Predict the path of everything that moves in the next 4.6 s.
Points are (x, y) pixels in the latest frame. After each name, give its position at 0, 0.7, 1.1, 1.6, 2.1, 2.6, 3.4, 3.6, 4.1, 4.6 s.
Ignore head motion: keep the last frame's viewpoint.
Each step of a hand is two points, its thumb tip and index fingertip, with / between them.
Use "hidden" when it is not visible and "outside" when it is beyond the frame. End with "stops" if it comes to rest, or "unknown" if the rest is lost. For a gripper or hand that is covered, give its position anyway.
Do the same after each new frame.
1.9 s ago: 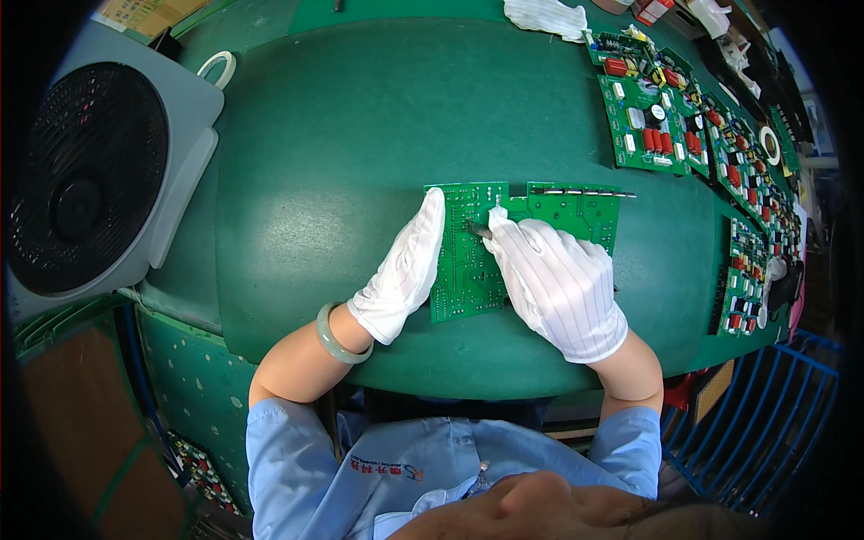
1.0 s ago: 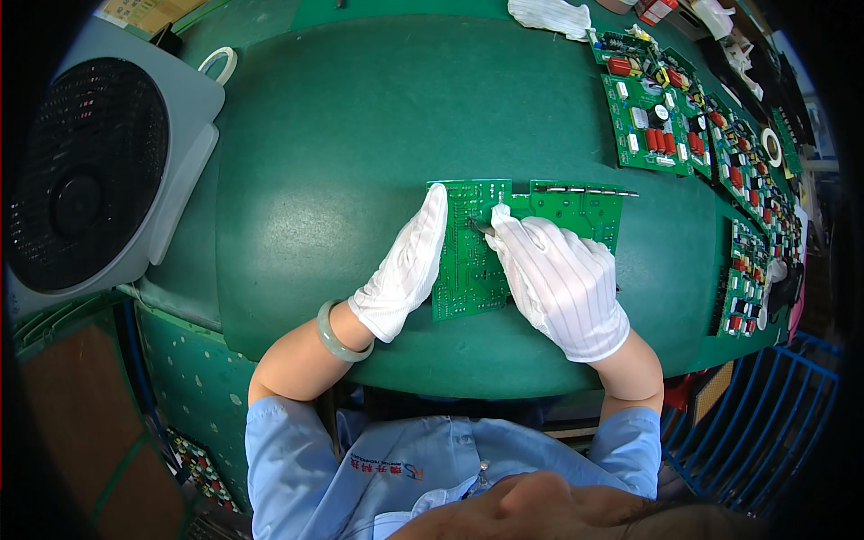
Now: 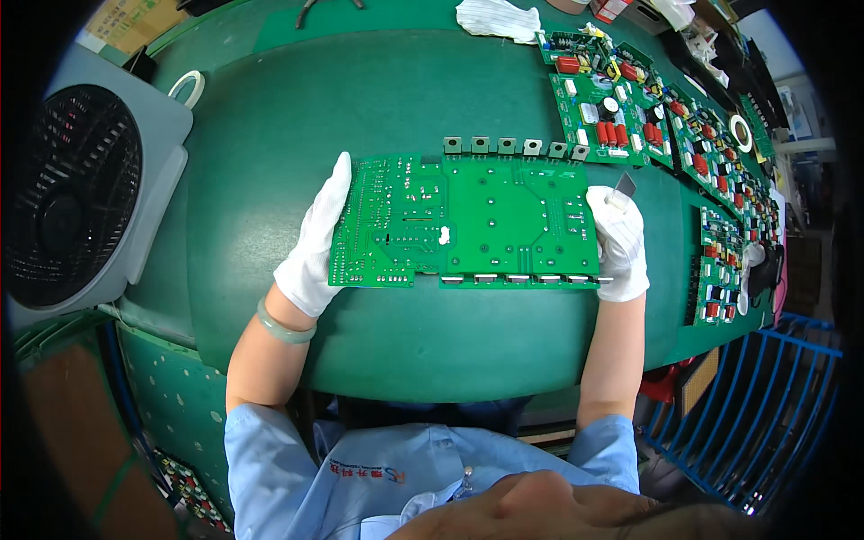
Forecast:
green circuit board with red capacitors: (464, 220) (466, 227) (451, 218) (461, 219) (455, 212) (466, 202) (466, 207) (467, 208) (467, 211) (462, 214)
flat metal scraper blade: (621, 193) (619, 199) (605, 199) (597, 216) (592, 192) (596, 189) (593, 191) (593, 191) (597, 198) (592, 199)
left hand: (354, 160)/(416, 163) (332, 163)/(394, 169) (320, 153)/(366, 158) (360, 267)/(395, 224) (359, 178)/(353, 177) (359, 183)/(357, 166) (359, 194)/(355, 173) (360, 197)/(356, 175) (358, 199)/(351, 179) (347, 198)/(342, 178)
right hand: (593, 193)/(583, 207) (589, 201)/(580, 205) (570, 203)/(562, 206) (568, 227)/(551, 216) (569, 201)/(556, 192) (580, 199)/(566, 195) (581, 206)/(568, 203) (581, 206)/(570, 204) (578, 213)/(564, 200) (573, 215)/(560, 203)

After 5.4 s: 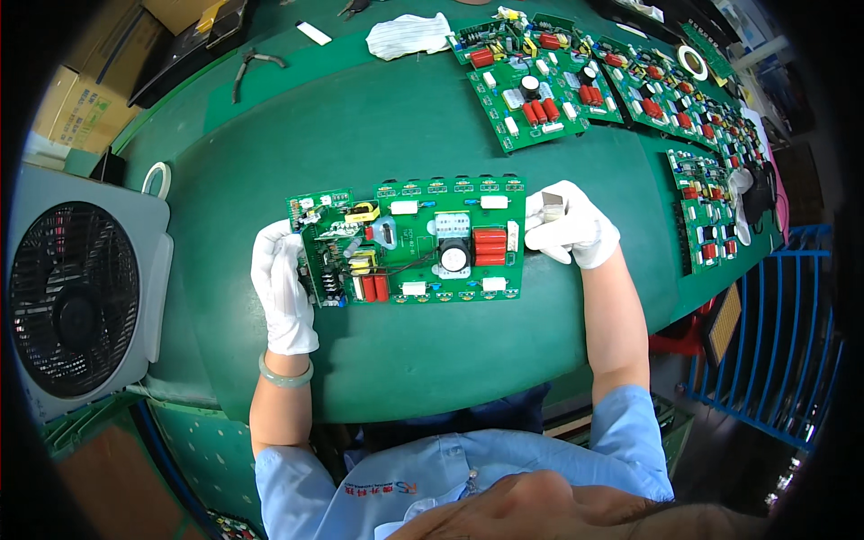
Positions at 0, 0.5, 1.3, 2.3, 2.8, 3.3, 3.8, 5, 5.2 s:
flat metal scraper blade: (552, 205) (547, 206) (529, 202) (518, 195) (526, 192) (528, 191) (527, 194) (520, 197) (520, 197)
left hand: (287, 238)/(293, 228) (286, 237)/(294, 226) (289, 232)/(294, 222) (296, 234)/(303, 224) (293, 227)/(303, 220) (283, 225)/(302, 222) (287, 224)/(303, 222) (304, 220)/(311, 218) (305, 220)/(312, 218)
right hand: (528, 237)/(518, 228) (524, 242)/(511, 227) (510, 234)/(509, 231) (508, 217)/(513, 223) (516, 214)/(515, 217) (517, 215)/(520, 218) (514, 219)/(525, 221) (507, 215)/(510, 218) (505, 214)/(510, 217)

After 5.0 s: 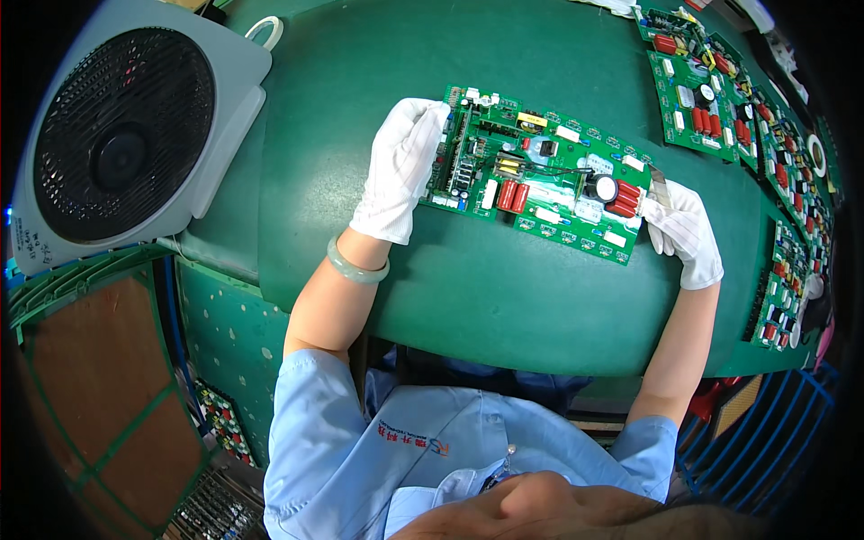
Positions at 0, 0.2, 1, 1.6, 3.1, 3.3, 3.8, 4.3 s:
green circuit board with red capacitors: (540, 173) (539, 173) (547, 174) (547, 176) (551, 186) (555, 186) (553, 182) (530, 166)
left hand: (441, 113)/(446, 114) (442, 113)/(446, 115) (437, 111)/(443, 112) (415, 112)/(438, 114) (423, 141)/(439, 132) (436, 150)/(442, 134) (420, 134)/(446, 131) (400, 88)/(420, 91)
right hand: (644, 200)/(639, 203) (642, 198)/(638, 203) (648, 213)/(652, 221) (648, 216)/(652, 221) (650, 208)/(648, 209) (651, 206)/(646, 204) (646, 204)/(639, 194) (652, 201)/(642, 210)

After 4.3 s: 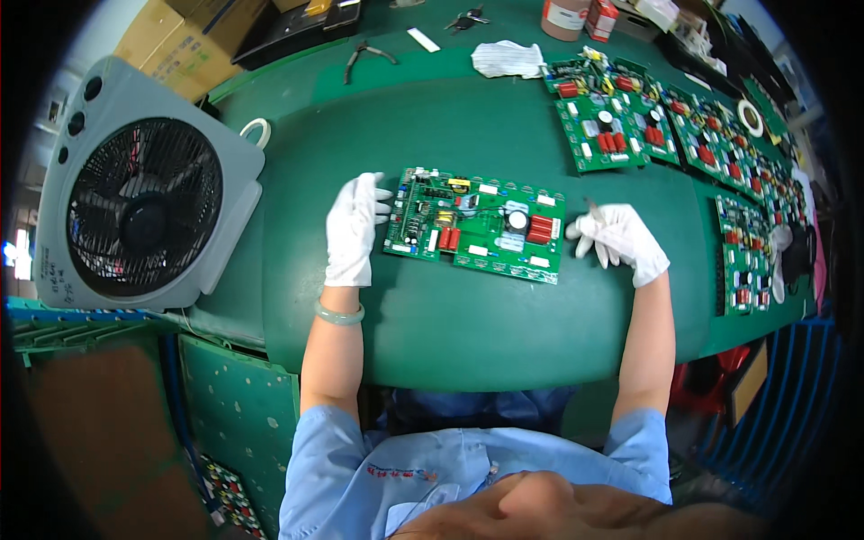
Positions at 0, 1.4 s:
green circuit board with red capacitors: (475, 224) (407, 270)
flat metal scraper blade: (594, 212) (557, 187)
left hand: (366, 178)/(382, 179) (385, 351)/(383, 313)
right hand: (580, 224)/(577, 235) (549, 203)/(538, 191)

